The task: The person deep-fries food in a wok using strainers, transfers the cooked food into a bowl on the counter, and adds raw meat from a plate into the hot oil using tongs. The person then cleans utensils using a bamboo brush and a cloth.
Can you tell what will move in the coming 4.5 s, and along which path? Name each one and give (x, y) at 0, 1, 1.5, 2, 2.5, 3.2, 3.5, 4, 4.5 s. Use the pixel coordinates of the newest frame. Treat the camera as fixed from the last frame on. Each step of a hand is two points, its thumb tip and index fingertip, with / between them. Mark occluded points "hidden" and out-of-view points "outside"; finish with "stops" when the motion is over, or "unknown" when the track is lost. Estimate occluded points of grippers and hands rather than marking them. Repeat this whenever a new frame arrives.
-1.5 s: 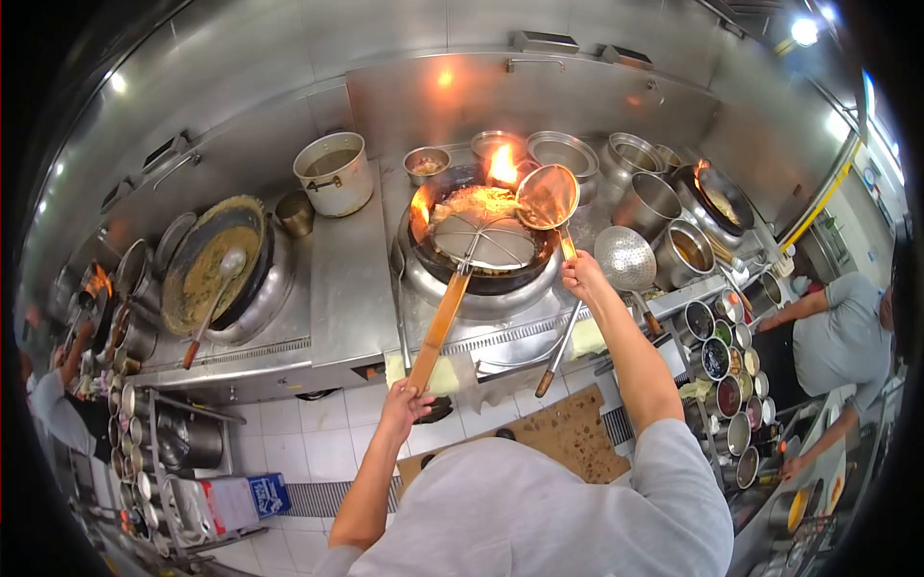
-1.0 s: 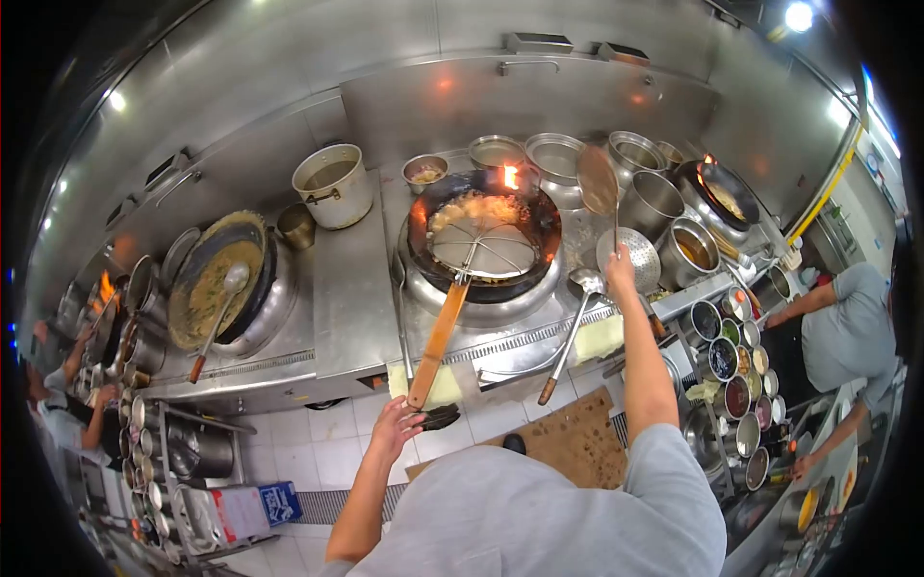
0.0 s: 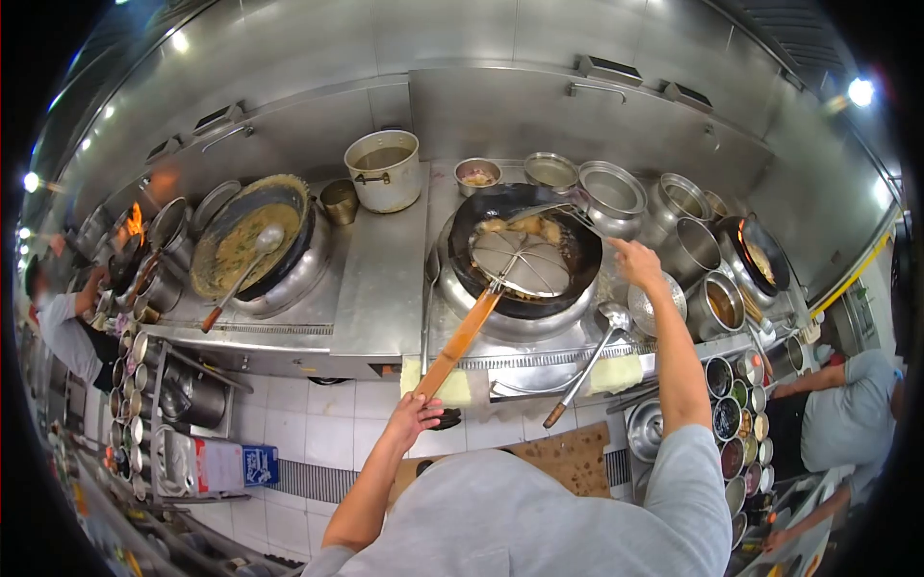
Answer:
small mesh skimmer with metal handle: (553, 211) (572, 190) (624, 244) (543, 189) (487, 212) (467, 218) (593, 151) (592, 206) (556, 215)
left hand: (422, 392)/(427, 391) (419, 390)/(424, 388) (414, 383)/(419, 384) (471, 415)/(475, 418) (533, 423)/(541, 424) (521, 422)/(531, 427) (467, 404)/(473, 408) (396, 366)/(402, 371) (389, 368)/(396, 372)
right hand: (620, 252)/(612, 236) (644, 249)/(636, 242) (662, 287)/(662, 272) (582, 260)/(585, 246) (491, 271)/(503, 255) (441, 240)/(445, 234) (590, 207)/(599, 200) (629, 280)/(631, 262) (601, 271)/(597, 264)

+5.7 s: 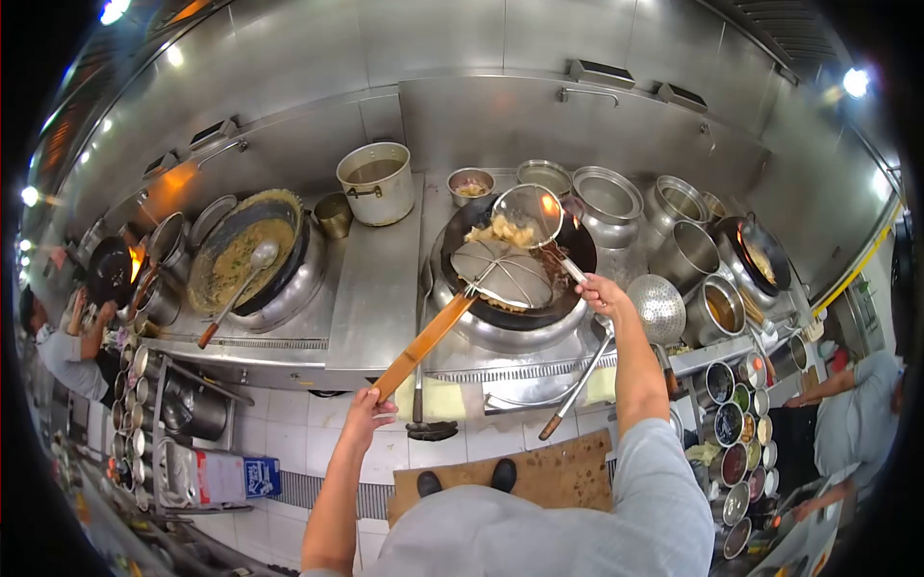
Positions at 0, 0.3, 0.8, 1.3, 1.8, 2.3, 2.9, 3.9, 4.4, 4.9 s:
large mesh strainer with wooden handle: (491, 276) (502, 274) (501, 272) (509, 273) (510, 273) (507, 280) stops
small mesh skimmer with metal handle: (531, 221) (537, 197) (583, 241) (631, 213) (544, 200) (506, 227) (556, 232) (696, 252) (705, 239) (705, 239)
left hand: (375, 386)/(381, 391) (407, 395)/(412, 400) (402, 391)/(407, 395) (422, 404)/(428, 407) (428, 404)/(434, 402) (425, 420)/(430, 421) (414, 413)/(418, 413) (381, 451)/(380, 447) (374, 498)/(373, 493) (378, 455)/(381, 450)
right hand: (584, 279)/(579, 274) (579, 262)/(575, 253) (595, 308)/(595, 298) (633, 293)/(631, 288) (621, 276)/(614, 254) (586, 267)/(570, 253) (617, 278)/(608, 264) (692, 304)/(692, 302) (645, 424)/(634, 426) outside

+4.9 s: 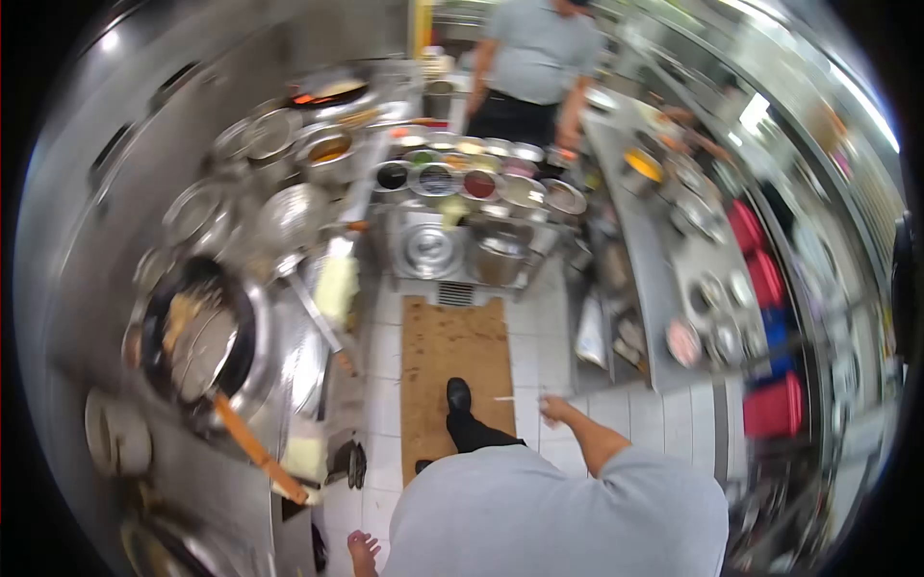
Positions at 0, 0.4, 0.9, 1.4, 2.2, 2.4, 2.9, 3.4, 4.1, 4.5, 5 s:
large mesh strainer with wooden handle: (206, 361) (206, 361) (206, 361) (206, 361) (206, 361) (206, 361) (206, 361) (197, 359) (195, 376) (192, 378) (189, 385)
small mesh skimmer with metal handle: (271, 136) (271, 136) (271, 136) (271, 136) (271, 136) (271, 136) (271, 136) (214, 134) (162, 304) (169, 258) (176, 311)
left hand: (363, 528)/(359, 523) (393, 496)/(389, 490) (467, 491)/(461, 486) (470, 496)/(463, 490) (396, 548)/(394, 544) (342, 535)/(346, 533) (288, 515)/(291, 509) (260, 488)/(253, 486) (255, 518)/(244, 517) (248, 524)/(237, 522) (245, 535)/(232, 532)
right hand: (543, 411)/(541, 404) (569, 383)/(575, 365) (648, 355)/(658, 334) (607, 383)/(608, 368) (468, 379)/(464, 375) (391, 346)/(385, 337) (301, 165)/(302, 171) (266, 172)/(262, 169) (216, 285)/(204, 281) (223, 273)/(213, 263) (220, 293)/(215, 295)

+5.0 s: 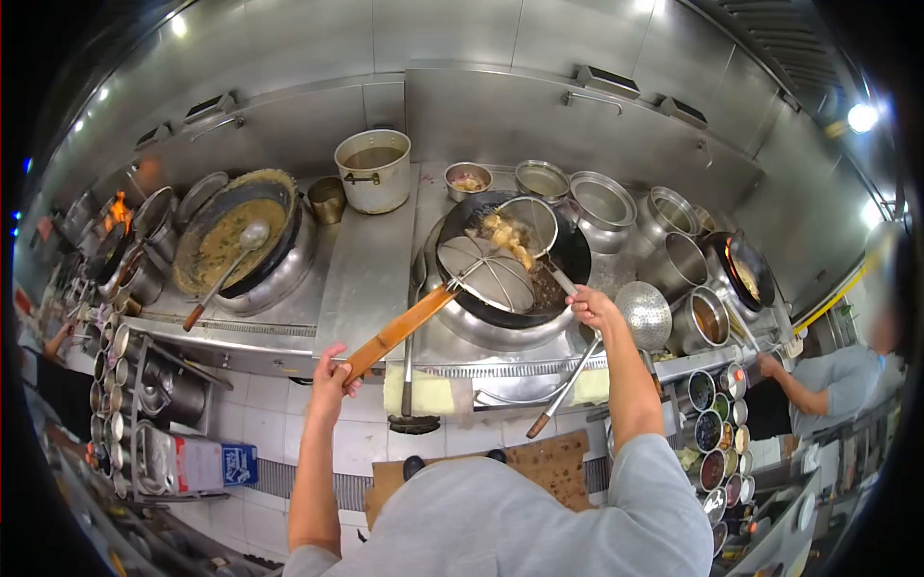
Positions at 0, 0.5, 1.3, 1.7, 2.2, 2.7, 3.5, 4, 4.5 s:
small mesh skimmer with metal handle: (527, 231) (519, 198) (542, 234) (557, 230) (530, 216) (550, 206) (525, 231) (630, 245) (654, 319)
left hand: (349, 363)/(346, 345) (371, 368)/(366, 351) (383, 379)/(380, 363) (391, 387)/(389, 378) (384, 394)/(383, 385) (366, 377)/(362, 365) (342, 367)/(335, 352) (394, 379)/(389, 372) (440, 385)/(434, 370)
right hand: (574, 292)/(569, 285) (581, 282)/(577, 266) (599, 310)/(600, 293) (602, 316)/(602, 299) (572, 290)/(575, 275) (594, 297)/(595, 280) (581, 294)/(579, 289) (647, 319)/(647, 322) (647, 381)/(640, 380)

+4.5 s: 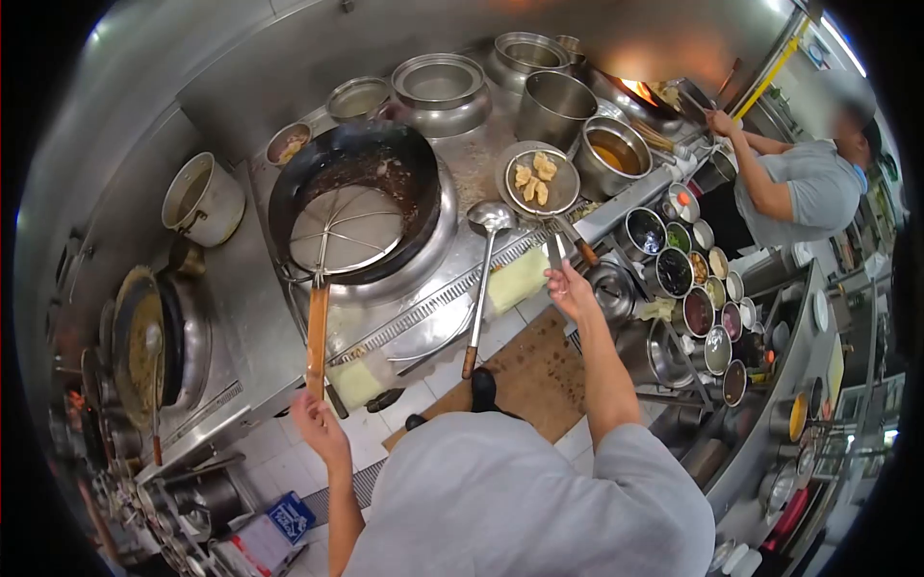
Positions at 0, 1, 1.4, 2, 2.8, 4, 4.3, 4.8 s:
small mesh skimmer with metal handle: (541, 185) (568, 174) (566, 171) (557, 175) (515, 146) (541, 175) stops
long steel ladle: (482, 283) (595, 215) (613, 207) (579, 234) (646, 306) outside (726, 517) (477, 395)
left hand: (323, 401)/(310, 390) (548, 252)/(557, 258) (541, 248)/(540, 247) (527, 256)/(525, 253) (489, 248)/(491, 227) (442, 448)/(440, 429) (322, 414)/(298, 395) (292, 382)/(291, 377)
right hand: (565, 261)/(557, 263) (599, 278)/(601, 266) (619, 265)/(628, 243) (613, 263)/(605, 260) (653, 372)/(647, 349) (690, 575)/(687, 572) (670, 539)/(687, 530) (472, 475)/(489, 445)

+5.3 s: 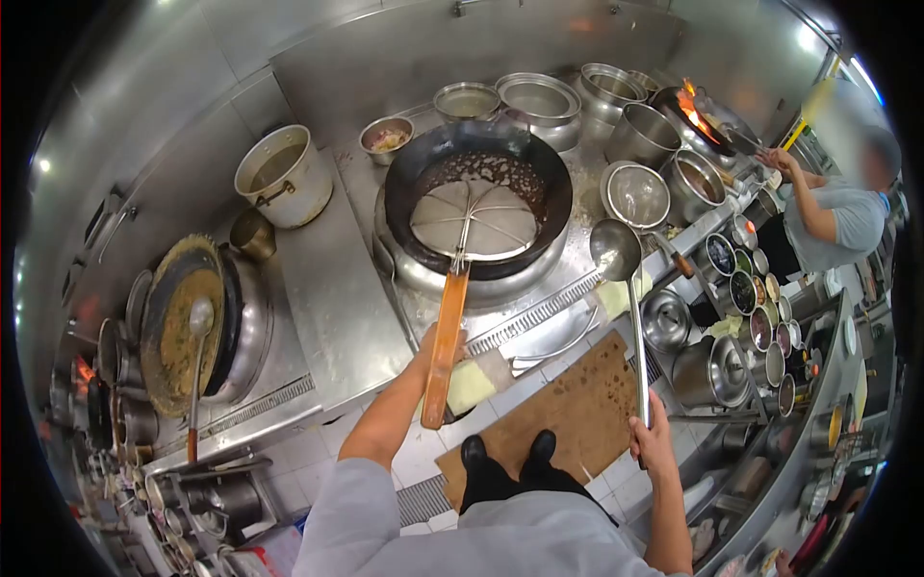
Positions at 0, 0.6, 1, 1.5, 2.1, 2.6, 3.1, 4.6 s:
large mesh strainer with wooden handle: (471, 225) (471, 225) (471, 225) (473, 224) (407, 119) (419, 140) (435, 178) (447, 203)
long steel ladle: (637, 335) (648, 312) (655, 320) (669, 312) (604, 297) (586, 206) (541, 244) (554, 190)
left hand: (460, 340)/(458, 337) (452, 344)/(446, 334) (405, 311)/(397, 311) (450, 397)/(427, 357) (419, 313)/(401, 270) (384, 275)/(369, 239) (459, 304)/(452, 285) (458, 282)/(464, 282)
right hand: (633, 417)/(648, 386) (643, 389)/(654, 362) (644, 397)/(659, 370) (649, 401)/(665, 372) (639, 360)/(637, 319) (594, 267)/(603, 228) (541, 281)/(542, 268) (573, 241)/(580, 204)

